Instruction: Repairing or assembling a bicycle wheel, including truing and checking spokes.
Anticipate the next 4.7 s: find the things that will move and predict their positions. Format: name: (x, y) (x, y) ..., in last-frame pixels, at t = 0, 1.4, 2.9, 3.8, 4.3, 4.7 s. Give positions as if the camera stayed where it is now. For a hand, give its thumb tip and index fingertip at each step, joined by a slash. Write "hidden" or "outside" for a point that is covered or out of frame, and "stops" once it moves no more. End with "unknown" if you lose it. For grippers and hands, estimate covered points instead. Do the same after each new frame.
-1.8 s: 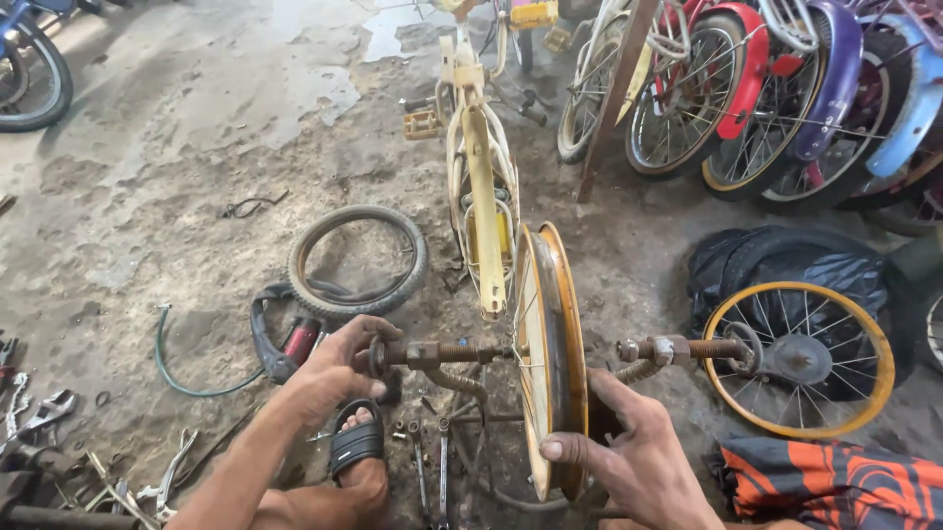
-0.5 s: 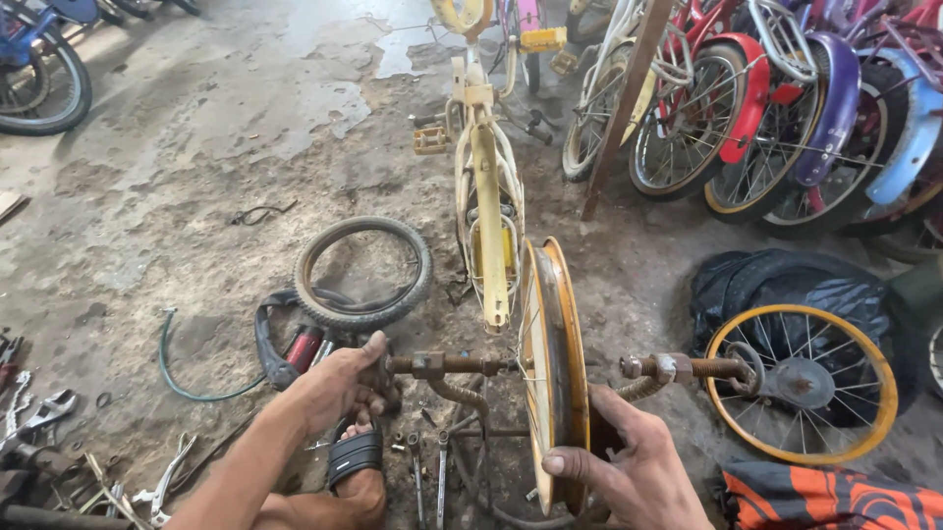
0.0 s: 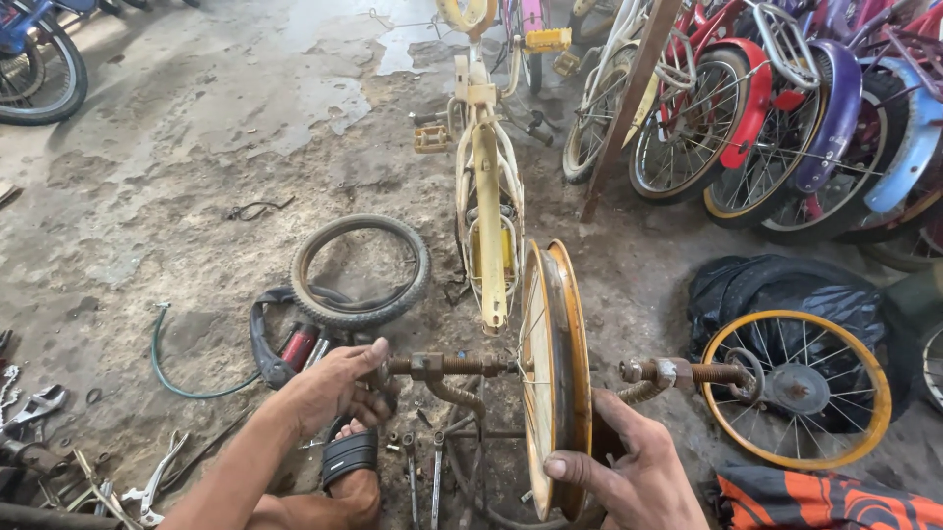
left hand: (381, 351)/(391, 357) (383, 382)/(395, 340) (386, 354)/(399, 373) (400, 397)/(398, 338) (392, 380)/(401, 349) (397, 364)/(404, 347)
right hand: (548, 458)/(553, 389) (550, 466)/(553, 392) (561, 459)/(569, 393) (561, 459)/(570, 404) (559, 459)/(571, 399) (564, 455)/(577, 390)

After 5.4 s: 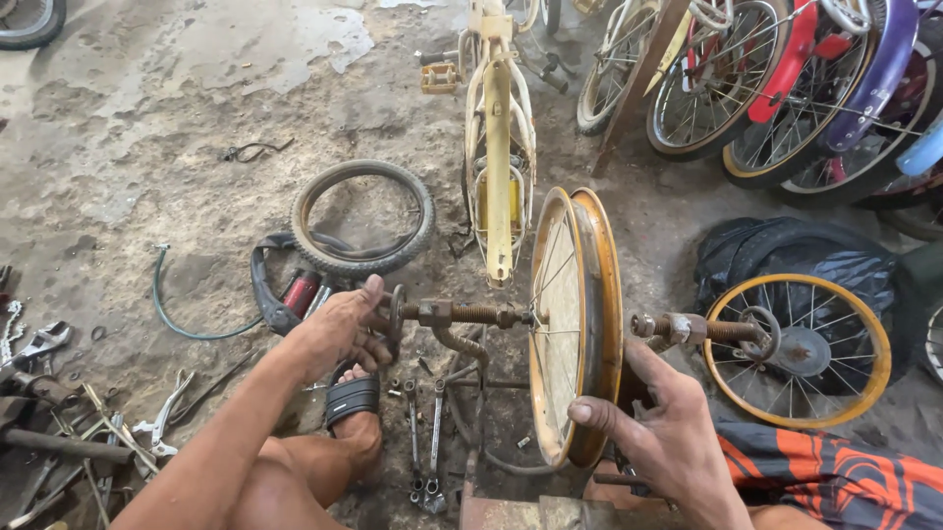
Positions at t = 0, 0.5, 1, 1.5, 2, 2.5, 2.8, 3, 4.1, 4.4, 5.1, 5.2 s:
rusty threaded clamp screw with handwheel: (706, 330) (706, 330) (703, 325) (700, 333) (699, 332) (693, 331) (696, 331) (692, 330) (691, 329) (684, 319) (684, 326) (689, 331)
left hand: (382, 289)/(397, 307) (391, 285)/(403, 319) (393, 279)/(402, 323) (385, 304)/(399, 293) (398, 325)/(406, 281) (396, 326)/(404, 289) (401, 265)/(406, 285) (414, 249)/(415, 294) (404, 272)/(410, 271) (407, 261)/(405, 278) (402, 253)/(400, 296) (406, 259)/(399, 296)
right hand: (574, 406)/(592, 350) (605, 385)/(620, 333) (767, 286)/(761, 312) (762, 285)/(731, 323) (762, 283)/(732, 317) (745, 290)/(725, 314) (741, 282)/(718, 303) (732, 278)/(715, 303) (717, 282)/(716, 312) (716, 278)/(719, 306) (715, 287)/(716, 308) (718, 286)/(717, 311)

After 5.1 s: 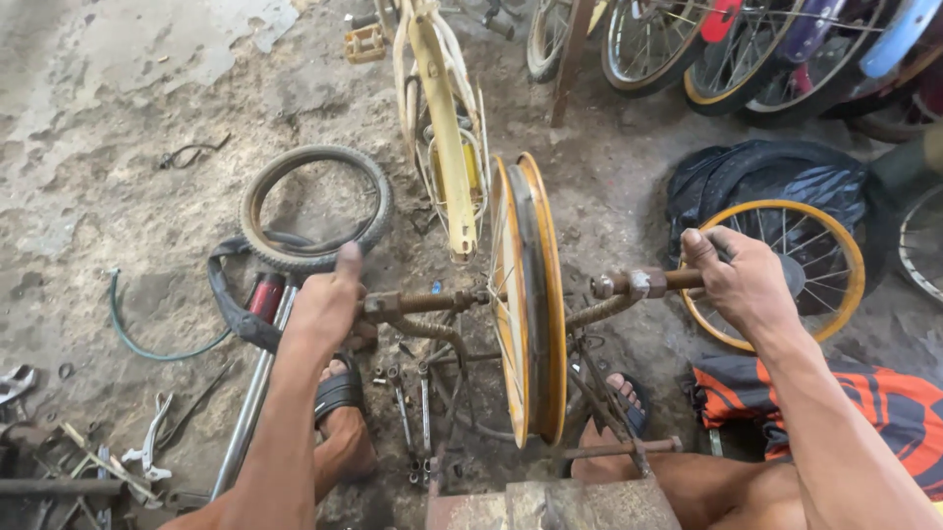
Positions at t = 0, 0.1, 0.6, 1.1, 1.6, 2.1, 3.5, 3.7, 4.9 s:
left hand: (350, 248)/(360, 292) (357, 254)/(359, 292) (357, 255)/(360, 274) (346, 278)/(359, 277) (347, 277)/(361, 277) (343, 275)/(358, 273) (360, 269)/(365, 278) stops
right hand: (687, 237)/(693, 258) (690, 236)/(693, 260) (696, 231)/(695, 261) (687, 238)/(690, 264) (679, 242)/(689, 259) (671, 240)/(690, 253) (720, 278)/(707, 248) (754, 258)/(724, 284) (759, 266)/(719, 297)

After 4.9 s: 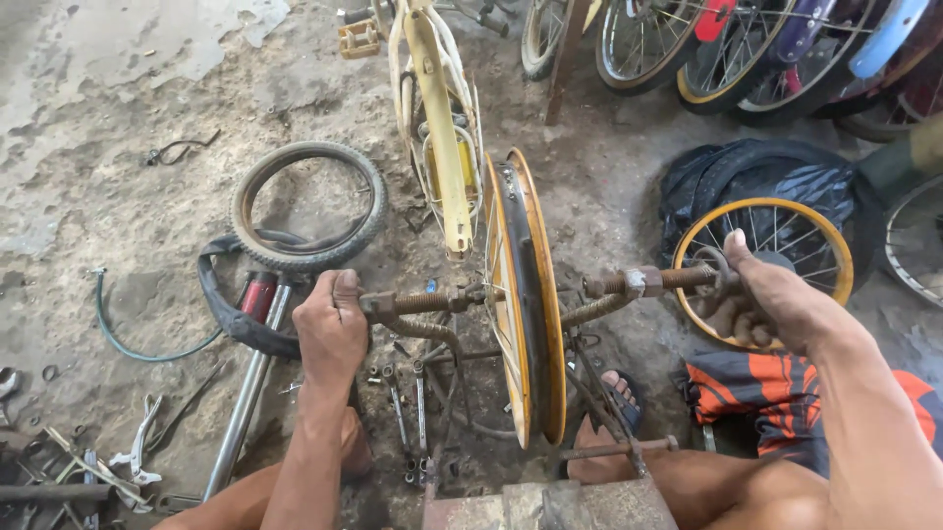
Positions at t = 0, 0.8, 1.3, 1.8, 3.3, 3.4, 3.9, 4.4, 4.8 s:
right hand: (750, 257)/(711, 289) (733, 270)/(714, 279) (738, 245)/(700, 250) (714, 265)/(698, 267) (723, 265)/(696, 275) (727, 256)/(699, 279) (730, 245)/(690, 248) (714, 275)/(700, 275) (709, 267)/(699, 277)

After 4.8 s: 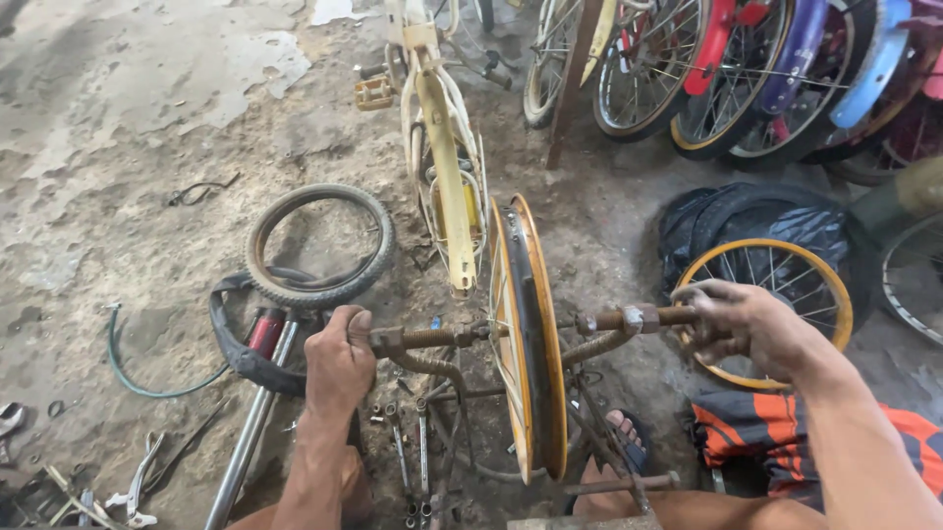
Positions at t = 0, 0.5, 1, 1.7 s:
right hand: (697, 296)/(689, 306) (725, 286)/(700, 326) (706, 283)/(681, 293) (717, 284)/(699, 315)

